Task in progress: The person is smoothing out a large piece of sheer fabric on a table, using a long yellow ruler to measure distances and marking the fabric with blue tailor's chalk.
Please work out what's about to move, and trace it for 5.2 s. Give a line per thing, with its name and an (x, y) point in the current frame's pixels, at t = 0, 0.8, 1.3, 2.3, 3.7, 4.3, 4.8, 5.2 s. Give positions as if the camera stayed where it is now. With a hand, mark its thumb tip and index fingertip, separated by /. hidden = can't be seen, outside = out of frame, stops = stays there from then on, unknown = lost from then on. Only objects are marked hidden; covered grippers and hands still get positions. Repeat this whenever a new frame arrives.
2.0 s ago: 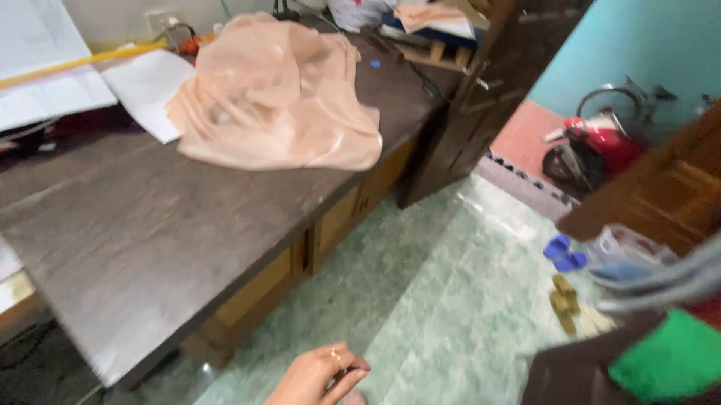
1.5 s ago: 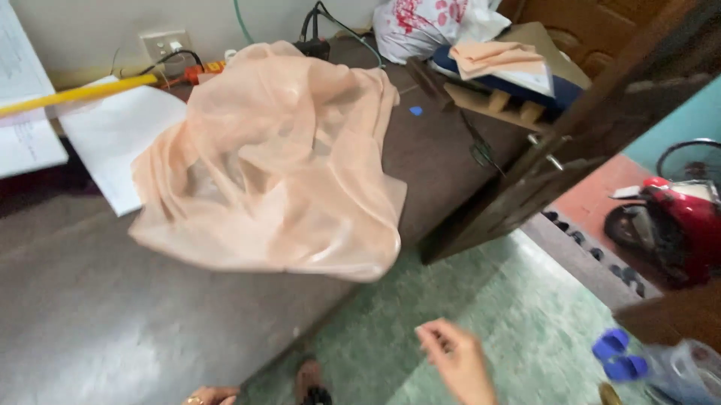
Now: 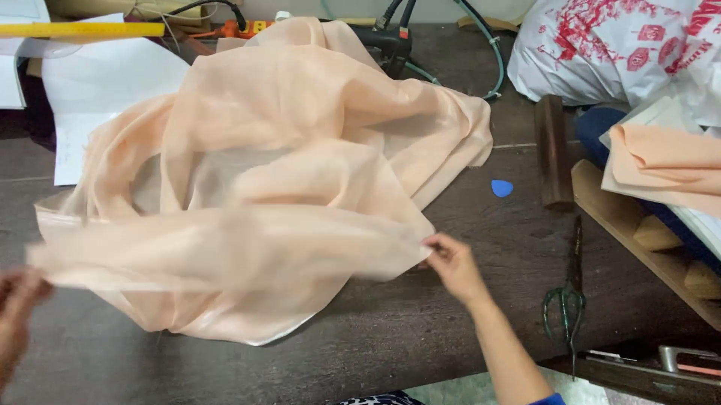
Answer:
sheer peach fabric: (270, 186) (263, 203) (261, 206) (268, 204) (174, 222) (104, 220) (181, 223) (180, 226)
left hand: (40, 272)/(44, 270) (116, 280)/(96, 261) (233, 344)/(241, 329) (127, 403)/(126, 384) outside outside outside/(3, 322) outside
right hand: (423, 250)/(422, 245) (353, 282)/(344, 281) (290, 341)/(293, 344) (301, 204)/(295, 171) (258, 159)/(265, 157) (310, 222)/(312, 232) (314, 263)/(306, 248) (238, 303)/(233, 274)

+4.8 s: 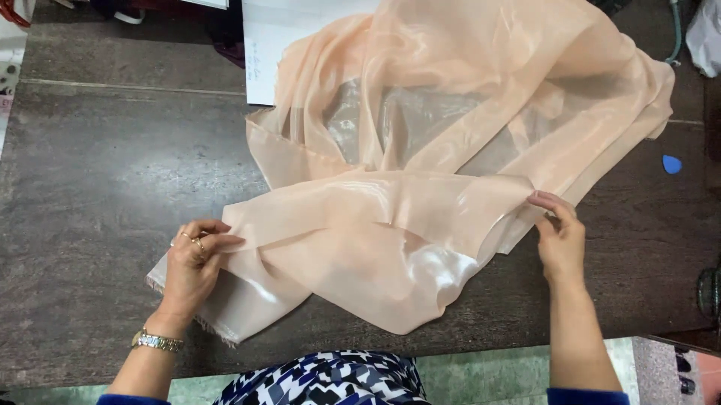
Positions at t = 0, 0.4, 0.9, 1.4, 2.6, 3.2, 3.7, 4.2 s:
sheer peach fabric: (428, 163) (417, 166) (429, 170) (454, 177) (388, 34) (367, 141) (344, 165) (346, 157)
left hand: (223, 247)/(239, 241) (222, 237)/(214, 212) (193, 235)/(194, 230) (256, 322)/(243, 310) (30, 174)/(63, 135) (129, 296)/(169, 272) (129, 268)/(134, 248) (208, 188)/(194, 159)
right hand: (533, 218)/(527, 202) (449, 248)/(447, 219) (535, 233)/(528, 228) (669, 316)/(677, 299) (679, 140)/(674, 152) (566, 246)/(566, 234) (595, 275)/(600, 257) (546, 181)/(553, 181)

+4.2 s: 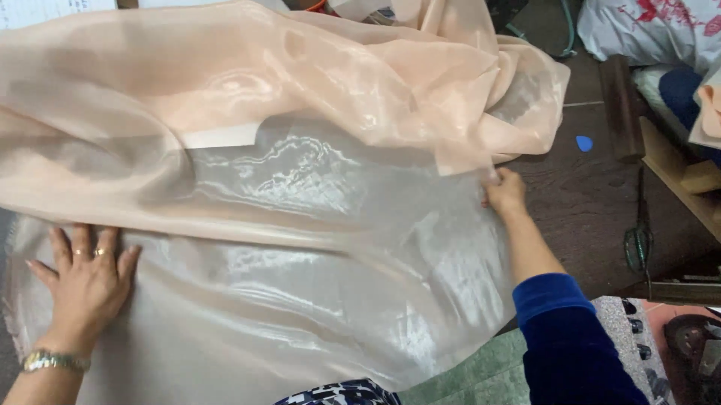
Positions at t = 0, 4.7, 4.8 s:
sheer peach fabric: (287, 191) (337, 205) (337, 205)
blue tailor's chalk: (584, 143) (525, 320) (527, 312)
left hand: (137, 253)/(115, 224) outside outside
right hand: (482, 180)/(489, 179) (523, 320)/(521, 317) (524, 314)/(522, 311)

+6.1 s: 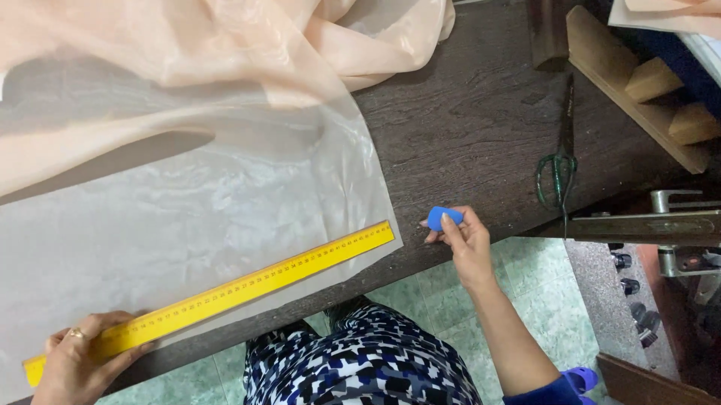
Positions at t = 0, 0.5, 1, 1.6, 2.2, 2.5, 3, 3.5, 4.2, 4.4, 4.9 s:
long yellow ruler: (214, 301) (223, 300) (225, 300) (218, 313) (219, 308) (220, 306) (188, 334) (160, 351) (179, 333) (200, 321) (233, 287)
blue tailor's chalk: (444, 218) (436, 218) (422, 221) (399, 233) (225, 205) (218, 225) (8, 363) outside (106, 238) (280, 215) (337, 268)
left hand: (144, 351)/(126, 331) (153, 349)/(143, 321) (157, 346)/(146, 319) (112, 371)/(89, 360) (127, 366)/(105, 352) (128, 366)/(107, 350) (129, 362)/(108, 353) (135, 367)/(117, 354) (132, 368)/(117, 354) (192, 339)/(173, 318) (242, 280)/(229, 275)
right hand: (444, 217)/(441, 217) (435, 217)/(433, 219) (421, 220)/(418, 222) (400, 224)/(397, 228) (262, 196)/(260, 185) (247, 212)/(242, 204) (72, 333)/(58, 332) (47, 366)/(41, 380) (170, 222)/(162, 214) (302, 211)/(300, 200) (352, 266)/(348, 262)

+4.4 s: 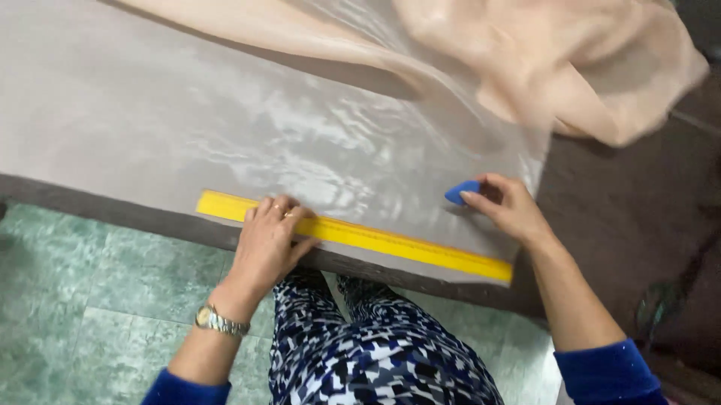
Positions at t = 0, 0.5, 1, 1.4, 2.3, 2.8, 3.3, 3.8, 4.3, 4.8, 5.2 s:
sheer peach fabric: (338, 118) (338, 118) (338, 118) (338, 118) (348, 121) (367, 130) (391, 140) (400, 140) (410, 116) (399, 111) (397, 112)
long yellow ruler: (355, 236) (501, 245) (661, 254) (686, 194) (710, 237) stops
blue tailor's chalk: (462, 192) (484, 264) (635, 330) (627, 244) (637, 239) stops
left hand: (307, 243)/(305, 217) (389, 223)/(382, 213) (341, 190)/(333, 154) (336, 187)/(317, 149) (355, 157)/(338, 117) (356, 156)/(339, 116) (360, 234)/(371, 203) (386, 276)/(397, 243) (371, 230)/(372, 231) (349, 214)/(344, 235) (357, 218)/(348, 241)
right hand: (459, 197)/(460, 187) (482, 269)/(481, 264) (631, 325)/(633, 327) (622, 245)/(623, 249) (524, 198)/(533, 206) (528, 197)/(539, 206) (511, 278)/(521, 275) (529, 277)/(532, 275) (564, 253)/(564, 241) (580, 247)/(572, 256) (581, 246)/(573, 255)

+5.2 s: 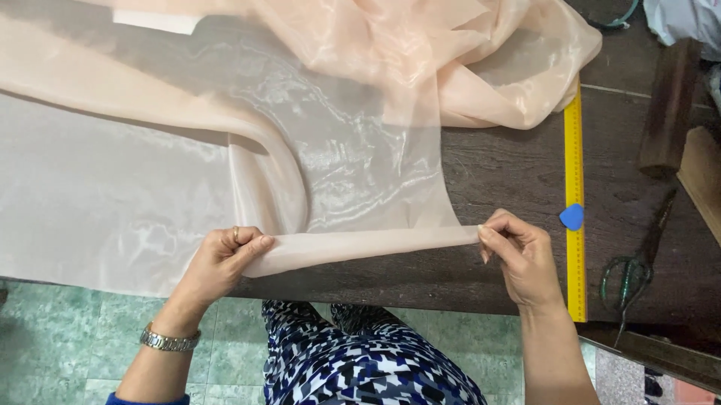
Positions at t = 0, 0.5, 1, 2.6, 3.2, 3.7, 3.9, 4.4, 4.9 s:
sheer peach fabric: (276, 135) (286, 138) (284, 141) (241, 65) (239, 88) (267, 107) (267, 107) (255, 130) (251, 142)
blue tailor's chalk: (572, 217) (572, 217) (572, 217) (572, 217) (572, 217) (572, 217) (572, 217) (583, 219) (601, 224)
left hand: (266, 239)/(262, 263) (208, 234)/(210, 238) (242, 313)/(226, 239) outside outside unknown
right hand: (479, 229)/(475, 239) (521, 206)/(522, 213) (531, 197)/(535, 208) (517, 177)/(518, 184) (465, 222)/(466, 223) (489, 258)/(492, 256) (564, 230)/(575, 229) (572, 223)/(590, 227) (593, 227)/(610, 229)

